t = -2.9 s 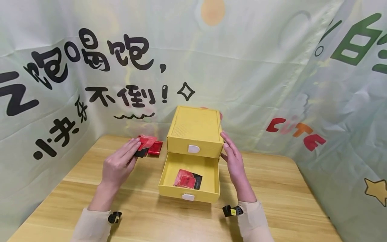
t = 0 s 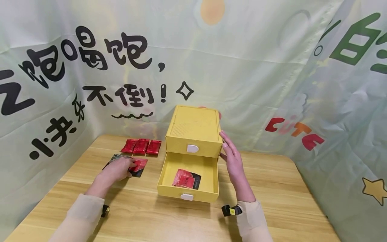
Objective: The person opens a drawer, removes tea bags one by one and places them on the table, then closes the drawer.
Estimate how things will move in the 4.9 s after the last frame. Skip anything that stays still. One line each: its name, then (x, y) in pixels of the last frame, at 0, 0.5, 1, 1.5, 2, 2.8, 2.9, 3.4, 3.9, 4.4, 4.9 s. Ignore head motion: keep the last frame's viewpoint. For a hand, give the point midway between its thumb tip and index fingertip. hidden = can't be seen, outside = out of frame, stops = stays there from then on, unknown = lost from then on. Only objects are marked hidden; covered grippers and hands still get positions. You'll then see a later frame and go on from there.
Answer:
left hand: (136, 173) (139, 166) (144, 152) (157, 154) (178, 166) (191, 178) (191, 179) (190, 183) (191, 183) (189, 182) (190, 176)

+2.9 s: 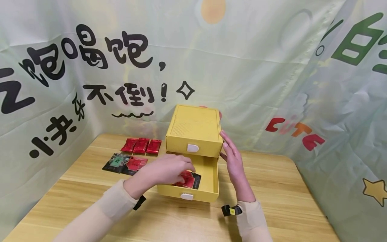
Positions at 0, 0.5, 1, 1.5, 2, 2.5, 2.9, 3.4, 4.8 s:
red and black tea bag: (189, 179) (190, 180) (190, 181) (191, 178) (191, 174) (191, 172) (190, 168) (180, 162) (148, 161)
left hand: (191, 178) (190, 182) (191, 183) (189, 182) (190, 176) (191, 173) (192, 171) (181, 165) (148, 162)

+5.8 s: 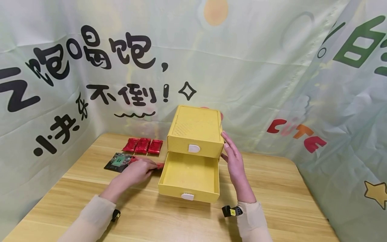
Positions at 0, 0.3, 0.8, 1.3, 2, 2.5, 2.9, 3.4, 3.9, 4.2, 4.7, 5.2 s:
left hand: (156, 170) (157, 173) (157, 174) (160, 175) (160, 165) (159, 162) (169, 175) (188, 200) (195, 205) (196, 203) (195, 200) (195, 197)

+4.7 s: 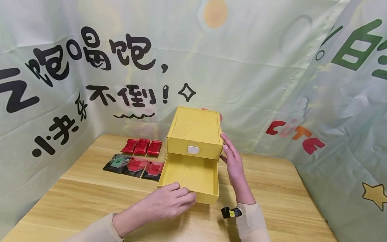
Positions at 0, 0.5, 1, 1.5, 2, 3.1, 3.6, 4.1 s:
yellow drawer with white handle: (189, 179) (190, 178) (190, 176) (191, 172) (191, 169) (193, 162) stops
left hand: (194, 202) (194, 198) (195, 192) (196, 185) (197, 179) (199, 166) (198, 169) (196, 175)

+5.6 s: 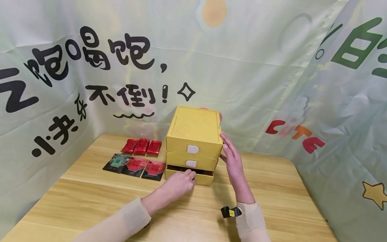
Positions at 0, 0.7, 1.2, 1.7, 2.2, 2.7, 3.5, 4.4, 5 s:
yellow drawer with white handle: (192, 176) (189, 180) (188, 185) (187, 190) stops
left hand: (194, 182) (191, 189) (190, 199) (189, 209) (190, 210) (196, 187) (199, 194) (198, 189) (195, 183)

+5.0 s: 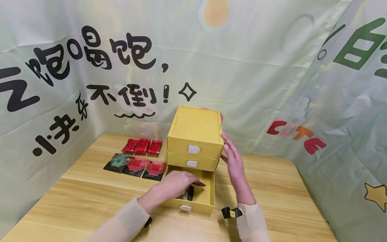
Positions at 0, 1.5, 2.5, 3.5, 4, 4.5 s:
dark pink and black tea bag: (198, 184) (171, 179) (134, 164) (112, 174) (110, 178) (108, 181)
left hand: (196, 184) (166, 173) (129, 165) (107, 176) (105, 179) (104, 183)

